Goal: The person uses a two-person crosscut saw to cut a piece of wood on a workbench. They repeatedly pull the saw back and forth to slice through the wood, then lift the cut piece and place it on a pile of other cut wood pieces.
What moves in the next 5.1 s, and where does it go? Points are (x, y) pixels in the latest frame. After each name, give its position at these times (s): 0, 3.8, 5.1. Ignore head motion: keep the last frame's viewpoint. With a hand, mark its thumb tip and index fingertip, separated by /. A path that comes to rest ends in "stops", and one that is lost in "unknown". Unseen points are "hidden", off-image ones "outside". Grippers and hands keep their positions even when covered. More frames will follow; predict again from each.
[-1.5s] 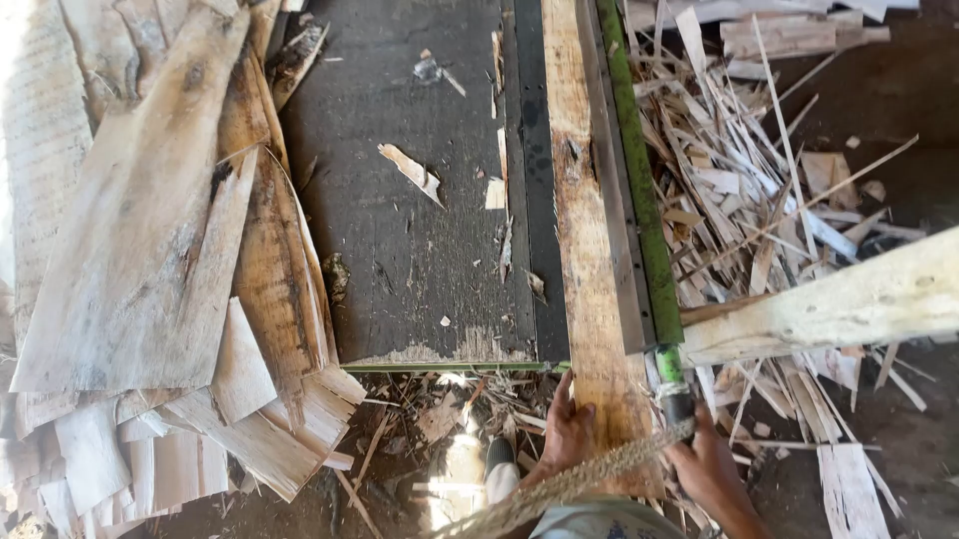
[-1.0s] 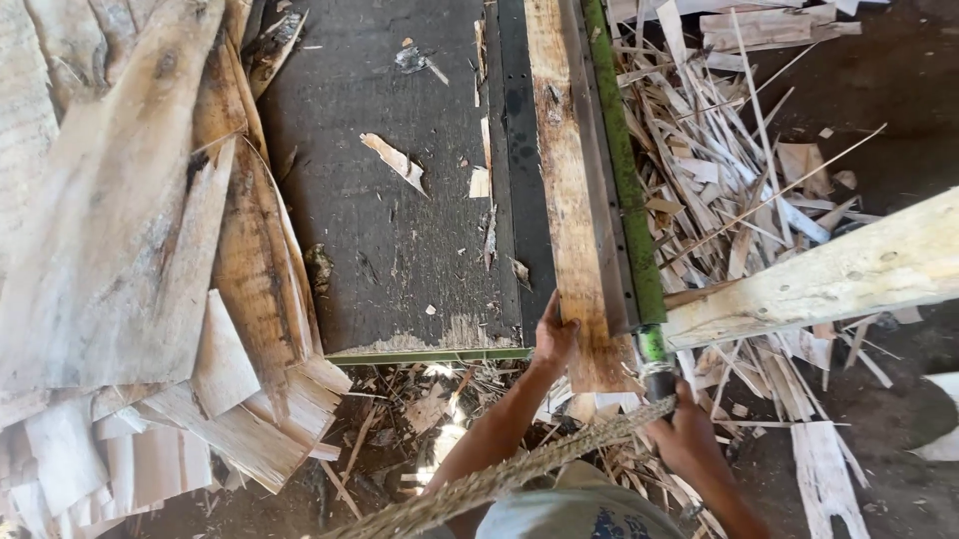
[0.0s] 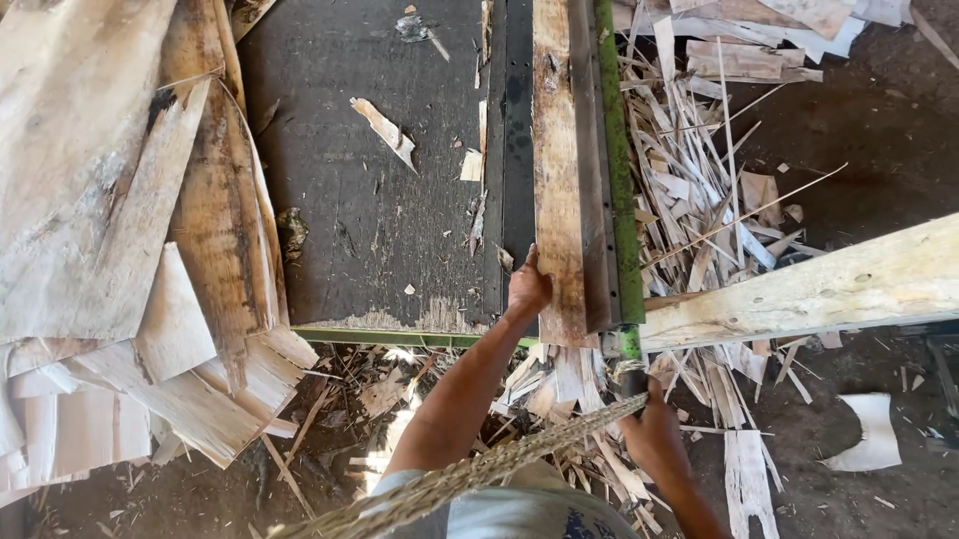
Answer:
narrow brown veneer strip: (557, 165) outside hidden
left hand: (547, 276)/(529, 243) outside outside
right hand: (620, 402)/(638, 384) (322, 419)/(333, 398) (121, 492)/(143, 461)

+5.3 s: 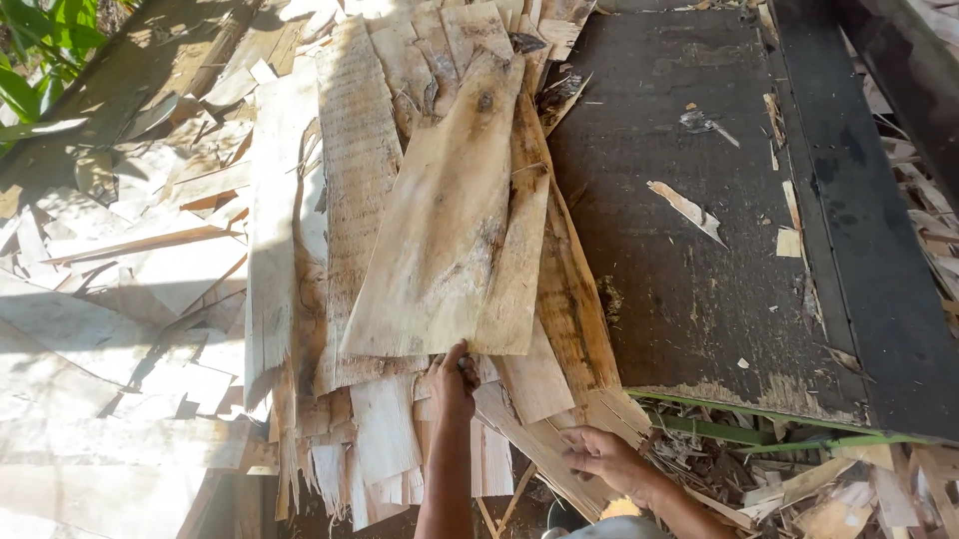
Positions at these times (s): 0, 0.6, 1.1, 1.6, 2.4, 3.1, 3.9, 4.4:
green cutter blade with handle: (914, 82) (914, 82) (914, 82) (914, 82) (914, 82) (914, 82) outside outside
wide veneer sheet with a dark knot: (453, 225) (546, 274) (605, 303) (749, 305) (885, 352) (870, 298) (937, 236) (929, 225)
left hand: (462, 340)/(461, 354) (556, 457)/(572, 457) (514, 432)/(549, 431) (704, 447)/(682, 425) (871, 494)/(813, 475) (834, 462)/(808, 433) (911, 380)/(874, 355) (899, 369)/(873, 351)
right hand: (567, 455)/(561, 432) (649, 401)/(636, 402) (744, 433)/(734, 432) (913, 474)/(879, 467) outside outside outside outside

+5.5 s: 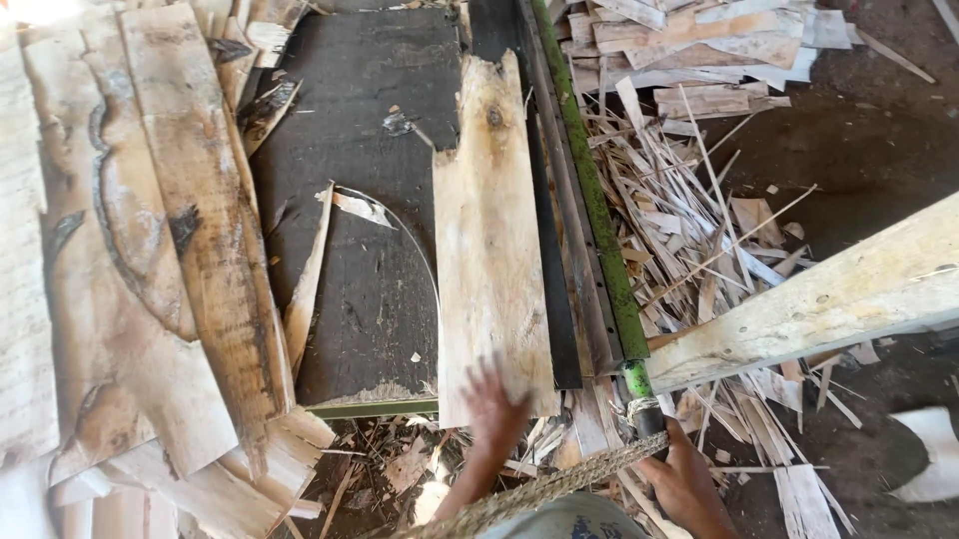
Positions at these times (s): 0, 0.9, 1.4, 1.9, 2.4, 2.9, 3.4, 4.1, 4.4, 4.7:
green cutter blade with handle: (595, 210) (596, 216) (596, 202) (599, 211) (597, 213) (585, 212) (580, 215) (586, 219) (588, 224) (569, 230)
wide veneer sheet with a dark knot: (491, 247) (488, 253) (468, 252) (420, 301) (379, 344) (272, 344) (315, 313) (333, 300) (333, 292) (324, 288)
left hand: (528, 387)/(489, 347) (476, 414)/(473, 423) (437, 389)/(421, 388) unknown
right hand: (640, 458)/(654, 428) (627, 451)/(641, 423) (630, 449)/(648, 422) (640, 453)/(657, 424) (648, 463)/(664, 419) (633, 461)/(654, 421) (640, 461)/(667, 417) (647, 457)/(666, 435) (637, 449)/(659, 417) (618, 456)/(634, 421)

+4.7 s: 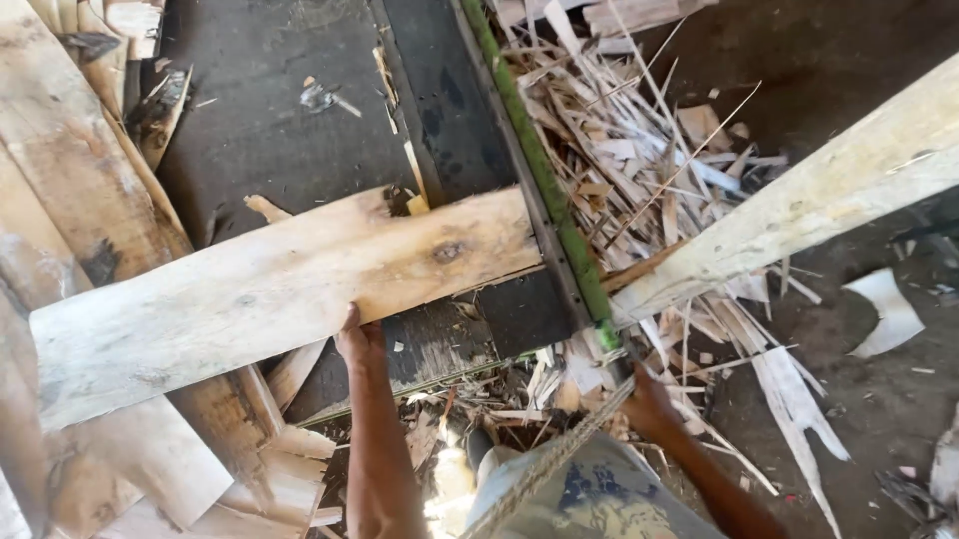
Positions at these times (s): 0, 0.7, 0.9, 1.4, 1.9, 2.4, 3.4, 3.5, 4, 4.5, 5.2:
green cutter blade with handle: (545, 180) (593, 177) (593, 177) (593, 177) (593, 177) (593, 177) (530, 177) (528, 175) (517, 180) (510, 180) (517, 184)
wide veneer sheet with a dark knot: (285, 292) (349, 334) (350, 338) (345, 323) (312, 224) (455, 241) (461, 206) (458, 197) (463, 196) (462, 192) (451, 181)
left hand: (350, 306)/(346, 300) (363, 359)/(347, 350) (370, 363)/(355, 354) (359, 348)/(352, 344) (325, 293)/(319, 266) (423, 318)/(417, 311) (479, 345)/(471, 327) (477, 335)/(472, 319) (490, 329)/(476, 309) (489, 323)/(476, 307) (476, 315)/(466, 299)
right hand: (623, 397)/(631, 359) (588, 339)/(590, 323) (576, 330)/(575, 330) (502, 457)/(509, 451) (594, 399)/(567, 384) (540, 419)/(536, 413) (625, 405)/(633, 339) (630, 403)/(637, 336) (614, 394)/(627, 335) (628, 390)/(639, 338) (608, 395)/(620, 360)

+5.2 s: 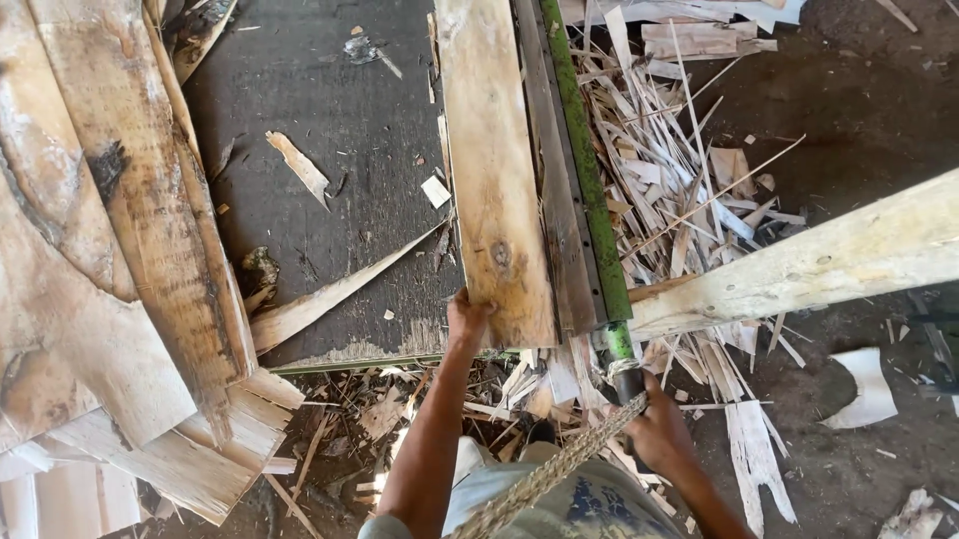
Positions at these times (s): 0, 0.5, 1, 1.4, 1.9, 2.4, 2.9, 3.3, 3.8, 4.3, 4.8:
green cutter blade with handle: (587, 180) (595, 191) (618, 190) (605, 185) (537, 210) stops
wide veneer sheet with a dark knot: (494, 165) (470, 195) (408, 218) (355, 240) (287, 269) outside hidden hidden hidden hidden hidden
thin tapered veneer offcut: (330, 298) (330, 298) (330, 298) (330, 298) (330, 298) (330, 298) (330, 298) (330, 298) (212, 383) (212, 433) (412, 442)
left hand: (491, 304)/(483, 286) (461, 338)/(454, 326) (402, 373)/(400, 351) (374, 371)/(362, 352) (346, 447)/(333, 408) outside outside (237, 483)/(206, 438) (241, 437)/(212, 393) (247, 431)/(223, 400) (304, 425)/(260, 379)
right hand: (612, 409)/(630, 377) (621, 421)/(634, 378) (633, 411)/(641, 391) (653, 396)/(658, 366) (613, 433)/(610, 391) (409, 445)/(401, 412) (288, 440)/(299, 390) (317, 381)/(302, 346) (305, 362)/(301, 328) (324, 364)/(346, 371) (488, 472)/(490, 474)

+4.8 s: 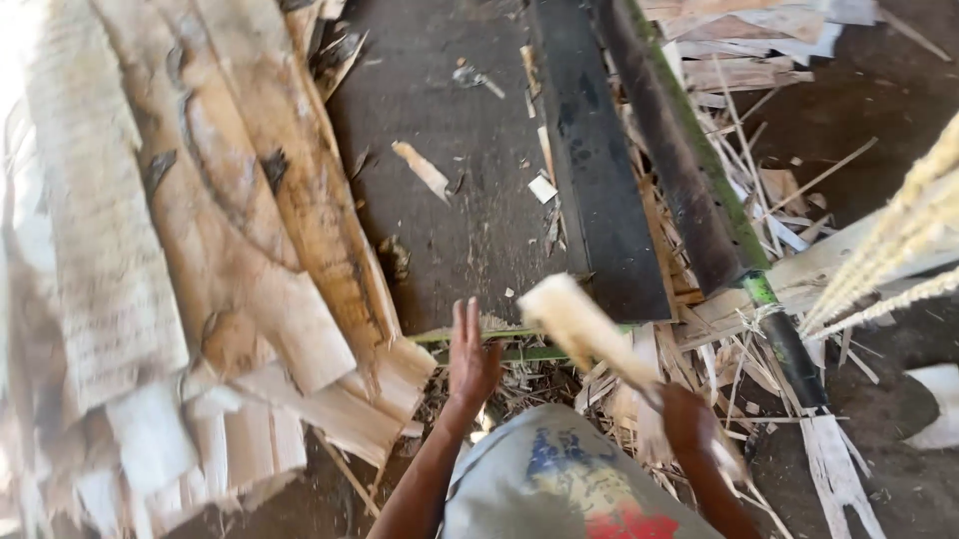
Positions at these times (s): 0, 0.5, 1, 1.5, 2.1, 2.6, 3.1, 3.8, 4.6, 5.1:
green cutter blade with handle: (697, 157) (697, 157) (697, 157) (697, 157) (697, 157) (697, 157) (697, 157) (697, 157) (677, 127) (675, 144)
long pale veneer sheet with striped grain: (97, 217) (97, 217) (97, 217) (97, 217) outside (49, 312) (254, 272) (584, 236) (620, 209) (606, 200)
left hand: (500, 342)/(471, 300) (499, 355)/(477, 325) (272, 399)/(230, 398) (151, 368)/(100, 363) (113, 359)/(127, 370) (282, 434)/(215, 429) (408, 398)/(409, 383) (561, 373)/(550, 360) (581, 351)/(568, 332) (583, 337)/(558, 311)

